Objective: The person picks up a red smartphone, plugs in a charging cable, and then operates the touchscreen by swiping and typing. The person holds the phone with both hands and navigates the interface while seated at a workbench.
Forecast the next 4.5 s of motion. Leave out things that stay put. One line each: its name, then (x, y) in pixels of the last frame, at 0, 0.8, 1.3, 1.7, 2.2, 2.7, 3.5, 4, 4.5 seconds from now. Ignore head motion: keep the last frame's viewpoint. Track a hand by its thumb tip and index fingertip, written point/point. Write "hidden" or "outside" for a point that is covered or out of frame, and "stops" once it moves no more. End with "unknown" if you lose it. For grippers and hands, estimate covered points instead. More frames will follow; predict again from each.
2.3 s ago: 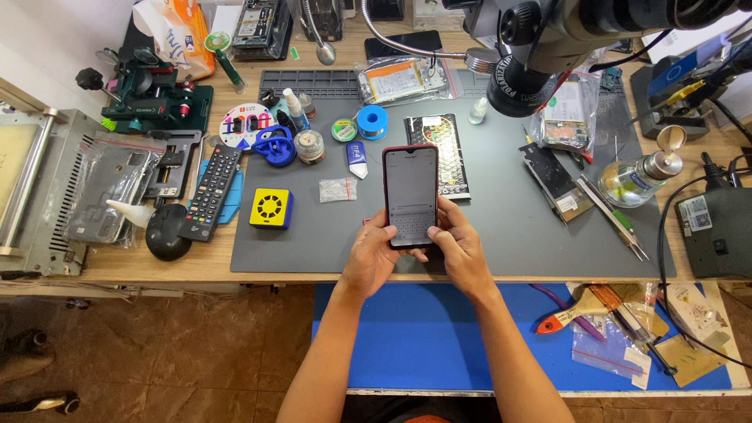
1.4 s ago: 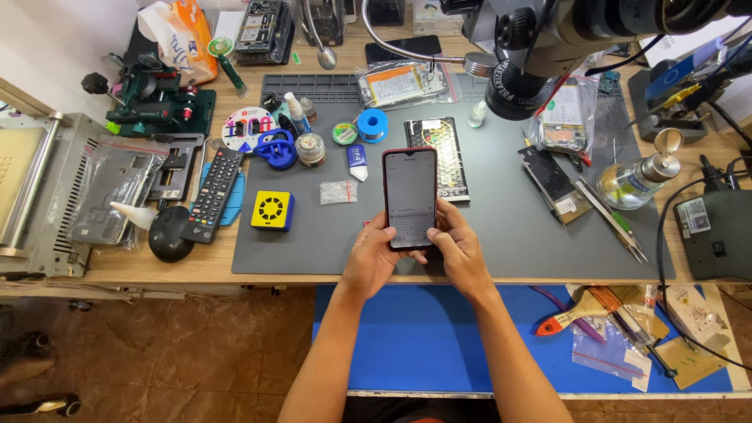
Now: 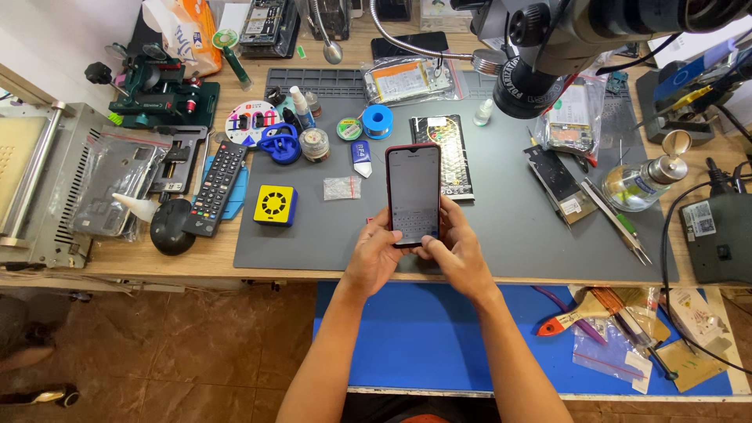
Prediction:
right hand: (425, 239)/(427, 194) (427, 231)/(428, 196) (424, 233)/(430, 198) (427, 226)/(428, 198) (437, 223)/(431, 200) (426, 225)/(429, 201) (423, 231)/(430, 198) (415, 232)/(430, 197) (412, 231)/(433, 196)

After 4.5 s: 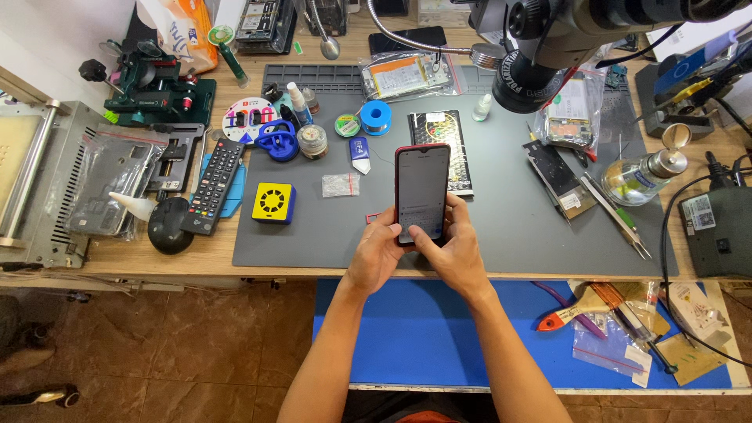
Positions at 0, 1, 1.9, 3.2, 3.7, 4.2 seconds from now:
right hand: (411, 229)/(432, 193) (407, 228)/(434, 197) (420, 224)/(432, 197) (429, 226)/(426, 195) (437, 220)/(425, 195) (438, 219)/(427, 198)

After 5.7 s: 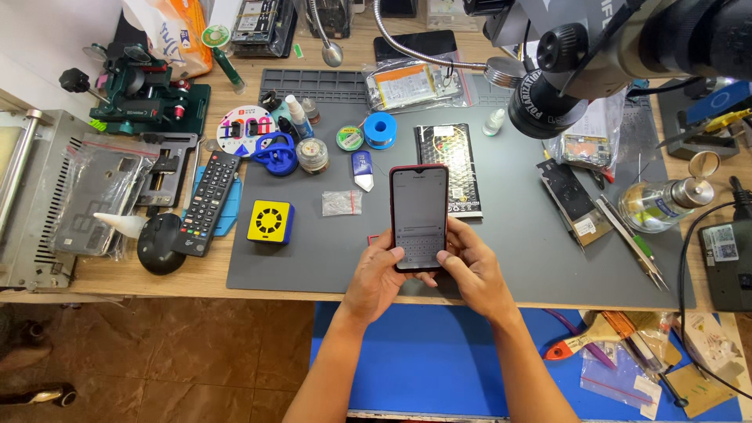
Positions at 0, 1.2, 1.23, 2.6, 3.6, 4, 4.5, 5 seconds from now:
red smartphone: (419, 217) (464, 196) (465, 195) (450, 232) (442, 236) (435, 234) (434, 233) (438, 228)
small red SIM tray: (374, 239) (374, 239) (374, 239) (382, 223) (407, 208) hidden hidden hidden
left hand: (403, 249)/(421, 228) (355, 230)/(364, 214) (351, 227)/(358, 212) (378, 221)/(381, 217) (406, 205)/(406, 204) (397, 202)/(397, 200) (397, 206)/(394, 202) (384, 188)/(393, 184)
right hand: (440, 254)/(434, 216) (473, 238)/(474, 204) (473, 238)/(475, 204) (486, 236)/(460, 216) (469, 224)/(436, 228) (463, 225)/(438, 214) stops

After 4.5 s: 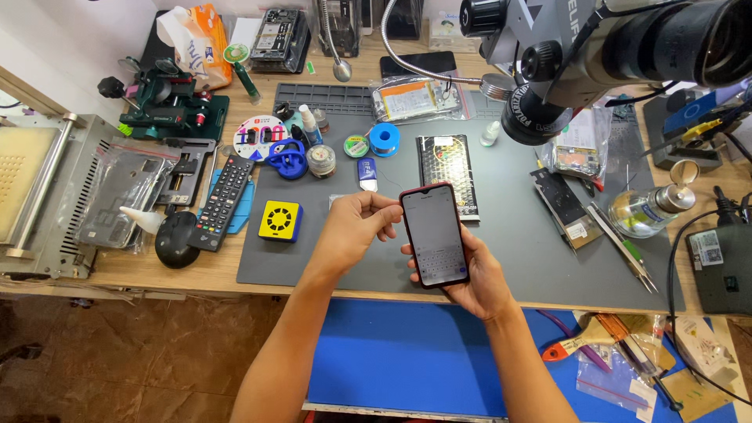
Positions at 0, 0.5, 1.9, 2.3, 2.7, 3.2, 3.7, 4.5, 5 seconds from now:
red smartphone: (435, 235) (438, 230) (431, 196) (401, 189) (406, 189) (410, 191) (409, 192) (405, 198) (406, 202)
left hand: (400, 208)/(397, 206) (389, 191)/(397, 189) (390, 201)/(426, 184) (381, 205)/(394, 182) (382, 205)/(394, 178) (386, 206)/(404, 185) (380, 205)/(409, 187) (405, 244)/(402, 198) (404, 246)/(406, 204)
right hand: (462, 230)/(437, 218) (467, 228)/(441, 214) (490, 195)/(439, 185) (422, 233)/(419, 191) (421, 235)/(423, 192) (416, 237)/(424, 192) (419, 240)/(432, 189) (415, 239)/(425, 196) (422, 237)/(425, 198)

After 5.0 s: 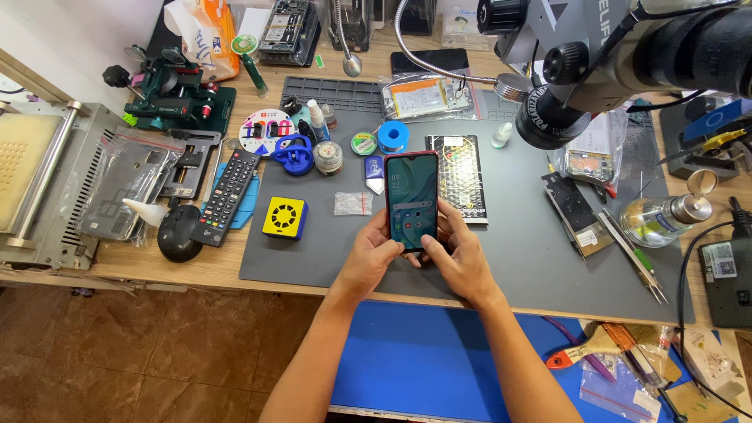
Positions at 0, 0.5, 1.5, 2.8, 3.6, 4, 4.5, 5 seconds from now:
left hand: (408, 247)/(413, 204) (403, 238)/(414, 216) (391, 231)/(412, 217) (393, 233)/(411, 215) (389, 230)/(409, 217) (383, 223)/(409, 221) (397, 233)/(410, 222) (397, 238)/(410, 218)
right hand: (427, 239)/(432, 198) (442, 232)/(429, 205) (433, 237)/(426, 203) (419, 247)/(425, 202) (422, 250)/(426, 207) (420, 249)/(424, 207) (429, 239)/(421, 208) (433, 238)/(422, 210)

